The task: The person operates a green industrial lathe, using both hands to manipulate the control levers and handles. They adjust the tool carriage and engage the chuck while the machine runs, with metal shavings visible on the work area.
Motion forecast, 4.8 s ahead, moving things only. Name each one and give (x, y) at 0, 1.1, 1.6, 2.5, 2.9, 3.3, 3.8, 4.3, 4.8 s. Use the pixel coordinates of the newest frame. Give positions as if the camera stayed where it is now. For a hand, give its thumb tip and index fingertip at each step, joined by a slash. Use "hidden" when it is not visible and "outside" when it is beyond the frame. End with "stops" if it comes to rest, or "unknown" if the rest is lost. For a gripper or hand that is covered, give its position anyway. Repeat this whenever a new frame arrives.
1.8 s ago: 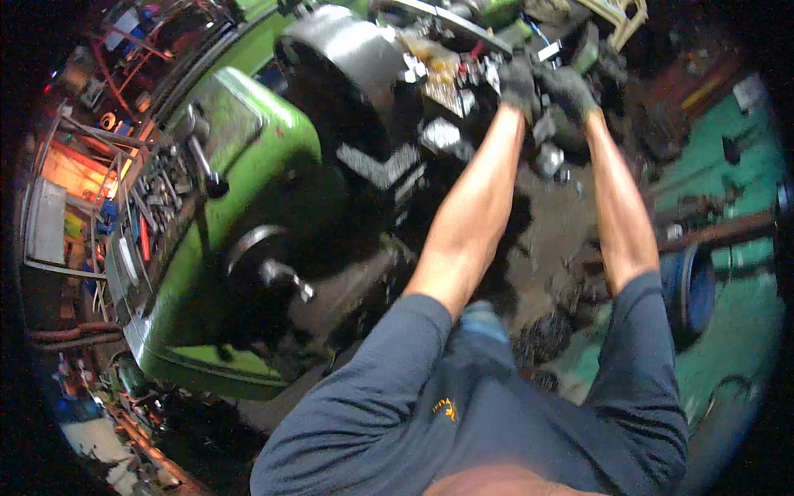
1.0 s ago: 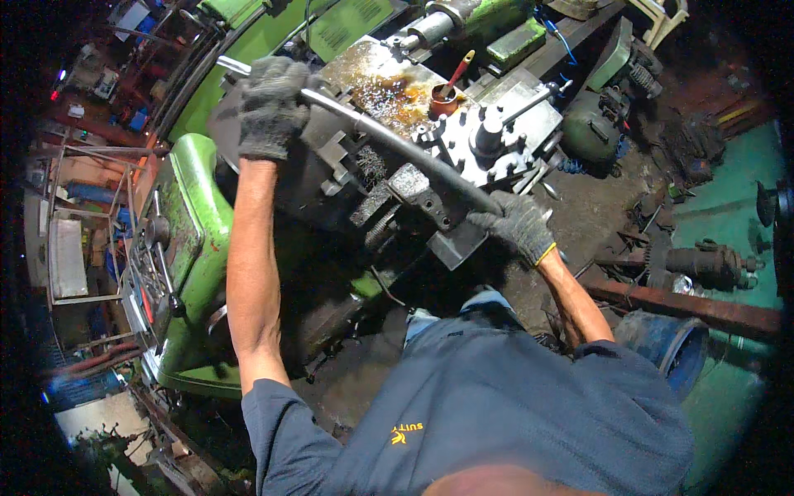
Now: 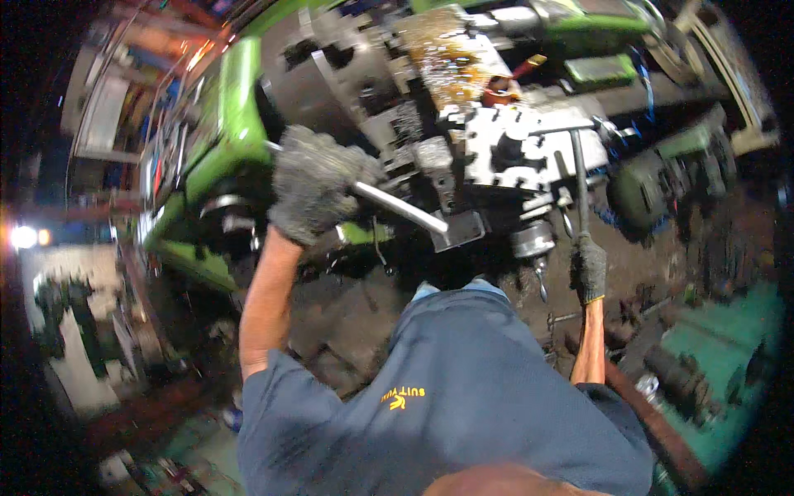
steel T-handle chuck key: (356, 187) (281, 265) stops
long steel pipe: (581, 198) (564, 192) (559, 165) stops
gear lever with black ball knob: (179, 149) (179, 149) (185, 126) (194, 132) stops
thin bent control lever: (378, 250) (378, 250) (378, 250) (367, 229) (373, 236) stops
left hand: (367, 179)/(358, 179) (205, 230)/(209, 227) (223, 123)/(215, 124) (369, 238)/(371, 247) (451, 339)/(448, 340) (484, 373)/(482, 373) (468, 365)/(463, 363) (483, 369)/(481, 370) (467, 353)/(464, 353)
right hand: (583, 236)/(574, 254) (619, 229)/(611, 227) (599, 267)/(589, 272) (609, 269)/(609, 276) (586, 255)/(590, 260) (595, 273)/(600, 278) (591, 279)/(595, 282) (590, 281)/(593, 285) (573, 257)/(577, 260)

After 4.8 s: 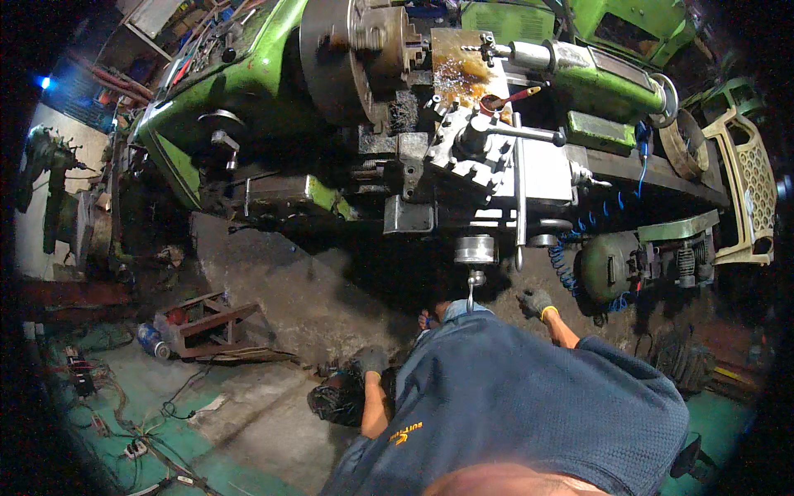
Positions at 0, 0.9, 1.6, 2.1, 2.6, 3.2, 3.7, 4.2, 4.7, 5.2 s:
red and yellow handled brush: (516, 97) (516, 97) (516, 97) (516, 97) (516, 97) (516, 97) (516, 97) (516, 97) (517, 92) (529, 87)
left hand: (384, 355)/(382, 355) (390, 362)/(383, 358) (385, 353)/(380, 351) (387, 355)/(381, 353) (389, 354)/(382, 352) (387, 355)/(381, 353) (371, 306)/(367, 298) (396, 192)/(385, 181) (475, 134)/(458, 128) (454, 138)/(440, 133)
right hand: (517, 297)/(522, 302) (517, 301)/(520, 309) (515, 301)/(517, 305) (514, 301)/(517, 305) (515, 300)/(518, 306) (513, 298)/(517, 306) (535, 304)/(536, 312) (631, 192)/(632, 194) (511, 101)/(504, 92) (525, 88)/(521, 85)

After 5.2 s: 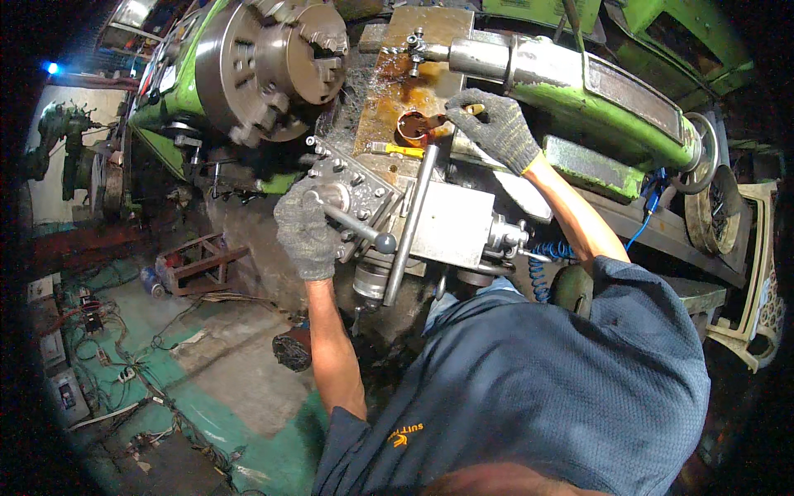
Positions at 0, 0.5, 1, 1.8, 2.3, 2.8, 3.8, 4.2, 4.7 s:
red and yellow handled brush: (452, 115) (462, 104) (416, 49) (364, 52) (357, 54) (440, 110) (437, 120) stops
green lathe tailstock: (602, 102) (602, 102) (602, 102) (602, 102) (602, 102) (602, 102) (609, 129) (642, 134) (632, 124)
left hand: (313, 197)/(312, 183) (318, 196)/(318, 185) (335, 198)/(326, 183) (340, 205)/(325, 184) (325, 201)/(324, 185) (320, 195)/(317, 183) (335, 212)/(309, 196) (344, 222)/(321, 202) (342, 227)/(325, 206)
right hand: (452, 114)/(455, 105) (472, 96)/(471, 91) (433, 45)/(437, 38) (388, 59)/(389, 51) (375, 60)/(378, 51) (436, 102)/(442, 99) (648, 182)/(652, 180) (654, 192)/(657, 195) (649, 194)/(651, 201)

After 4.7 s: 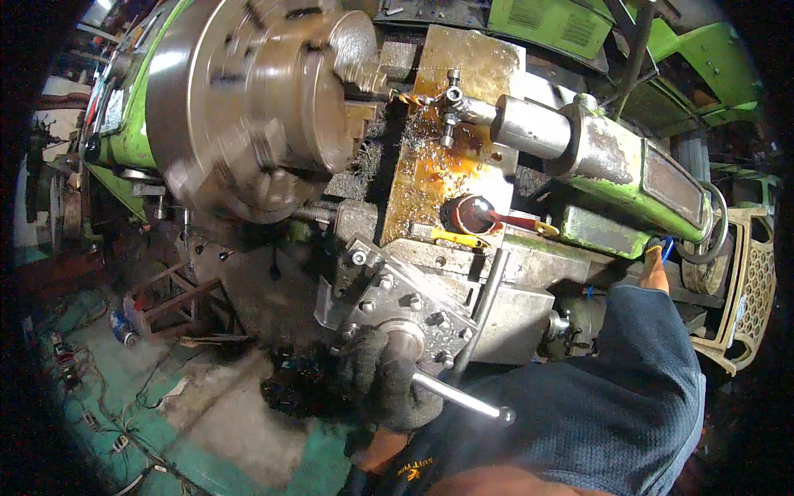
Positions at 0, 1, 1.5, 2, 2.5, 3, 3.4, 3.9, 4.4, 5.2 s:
green lathe tailstock: (639, 174) (601, 133) (633, 181) stops
gear lever with black ball knob: hidden hidden hidden hidden hidden hidden (120, 94) (143, 46) (140, 51) (147, 44)
left hand: (417, 364)/(394, 342) (409, 332)/(384, 312) (402, 357)/(375, 338) (372, 405)/(367, 402) (382, 415)/(384, 416) (283, 335)/(280, 327) (145, 193)/(138, 175) (154, 60)/(156, 56) (158, 58)/(161, 66) (161, 60)/(161, 63)
right hand: (648, 240)/(647, 245) (635, 218)/(632, 222) (557, 289)/(566, 270) (522, 300)/(532, 285) (524, 303)/(536, 285) (524, 305)/(536, 287) (531, 306)/(544, 289) (530, 308)/(542, 298) (531, 304)/(543, 292) (530, 310)/(543, 300)

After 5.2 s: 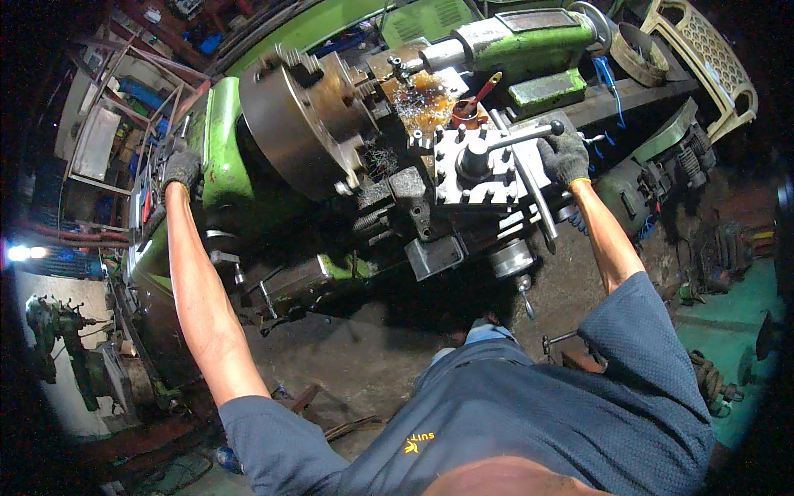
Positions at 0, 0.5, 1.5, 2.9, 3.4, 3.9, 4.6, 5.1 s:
gear lever with black ball knob: (181, 143) (182, 141) (182, 141) (180, 142) (180, 142) (182, 140) (181, 164) (181, 164)
left hand: (194, 158)/(193, 164) (194, 162)/(194, 166) (192, 163)/(190, 165) (191, 160)/(196, 166) (190, 161)/(190, 167) (192, 158)/(191, 162) (270, 234)/(253, 226) (365, 271)/(368, 276)

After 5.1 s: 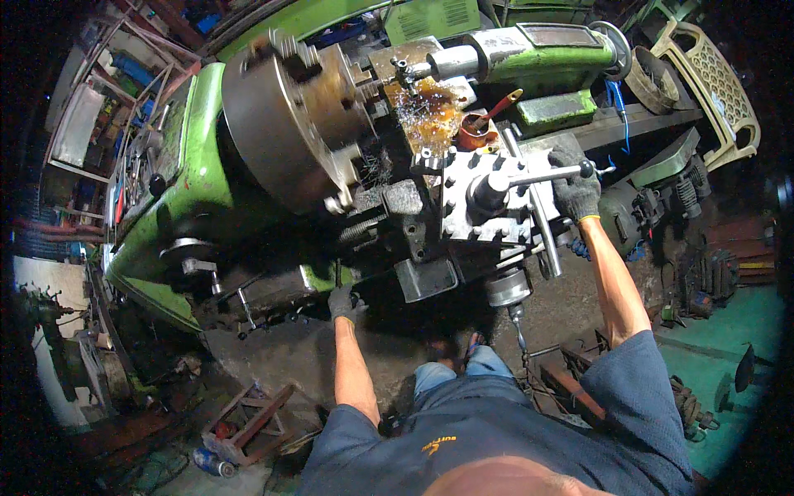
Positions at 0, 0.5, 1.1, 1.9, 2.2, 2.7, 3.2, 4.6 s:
thin bent control lever: (339, 274) (330, 276) (343, 290) (354, 292) stops
left hand: (347, 282)/(351, 287) (335, 280)/(334, 285) (363, 311)/(360, 311) (390, 369)/(389, 370) (385, 288)/(377, 285) (472, 147)/(466, 148) (470, 158)/(459, 160) (464, 157)/(451, 163)
right hand: (558, 171)/(556, 158) (558, 172)/(556, 158) (560, 171)/(558, 161) (551, 166)/(550, 152) (550, 170)/(551, 157) (538, 174)/(539, 158) stops

